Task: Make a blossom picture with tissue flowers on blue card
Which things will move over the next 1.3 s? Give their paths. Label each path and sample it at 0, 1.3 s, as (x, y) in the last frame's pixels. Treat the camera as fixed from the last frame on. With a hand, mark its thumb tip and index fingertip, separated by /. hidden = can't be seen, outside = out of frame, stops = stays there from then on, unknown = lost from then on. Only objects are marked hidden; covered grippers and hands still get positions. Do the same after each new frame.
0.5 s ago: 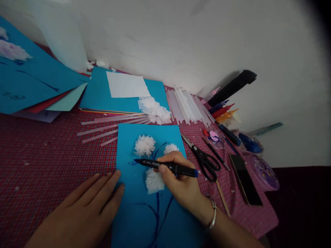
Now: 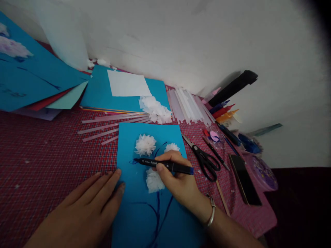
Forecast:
black marker with blue end: (163, 165) (214, 149)
right hand: (158, 165)/(157, 164) (222, 147)/(216, 144)

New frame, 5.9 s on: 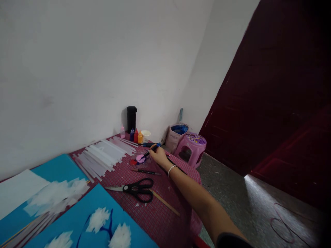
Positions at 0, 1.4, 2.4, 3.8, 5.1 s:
black marker with blue end: (150, 151) (133, 166) (123, 194) outside outside
blue card with white tissue flowers: (96, 233) outside outside outside outside
right hand: (151, 151)/(149, 150) (134, 155)/(139, 164) (129, 182)/(130, 192) outside outside

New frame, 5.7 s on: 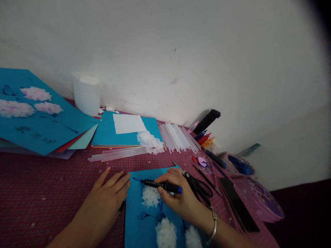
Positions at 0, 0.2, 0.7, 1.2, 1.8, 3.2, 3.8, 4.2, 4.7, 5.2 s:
black marker with blue end: (161, 185) (164, 187) (168, 187) (154, 181) (158, 173) (202, 156) (154, 160) (152, 161) stops
black marker cap: (122, 205) (121, 205) (123, 205) hidden hidden (113, 228) hidden hidden hidden hidden
left hand: (118, 196)/(134, 185) (119, 197)/(134, 186) (121, 195)/(135, 185) (123, 192)/(135, 183) (124, 196)/(135, 194) (108, 212)/(126, 198) (114, 213)/(135, 204) (122, 213)/(137, 204) stops
right hand: (159, 188)/(155, 185) (162, 190)/(158, 187) (166, 188)/(162, 185) (152, 184)/(148, 181) (156, 174)/(155, 171) (199, 152)/(194, 152) (148, 162)/(149, 161) (147, 163)/(147, 163) stops

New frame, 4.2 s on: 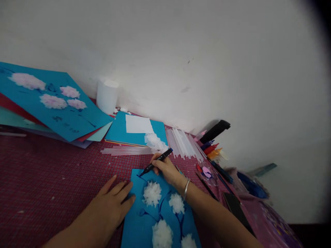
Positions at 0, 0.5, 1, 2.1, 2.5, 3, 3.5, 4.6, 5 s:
left hand: (124, 205)/(138, 200) (125, 206)/(139, 200) (125, 206)/(139, 201) (125, 203)/(139, 200) (123, 203)/(139, 200) (125, 206)/(139, 200) (123, 210)/(139, 201) (126, 213)/(138, 201) (123, 207)/(138, 201)

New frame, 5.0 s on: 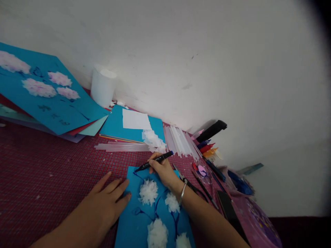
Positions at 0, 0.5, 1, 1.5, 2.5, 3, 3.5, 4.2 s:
black marker with blue end: (154, 161) (154, 162) (153, 162) (153, 163) (232, 167) outside outside outside
blue card with white tissue flowers: (156, 225) (156, 225) (156, 225) (156, 225) (156, 225) (156, 225) (156, 225) outside
black marker cap: hidden hidden hidden hidden (104, 187) (78, 173) hidden hidden
left hand: (117, 206)/(134, 199) (117, 202)/(134, 198) (119, 205)/(134, 199) (118, 204)/(135, 198) (115, 184)/(116, 185) (108, 171)/(91, 182) unknown
right hand: (149, 161)/(149, 163) (149, 162)/(149, 163) (148, 161)/(148, 162) (148, 163)/(148, 164) (232, 163)/(227, 161) outside outside outside

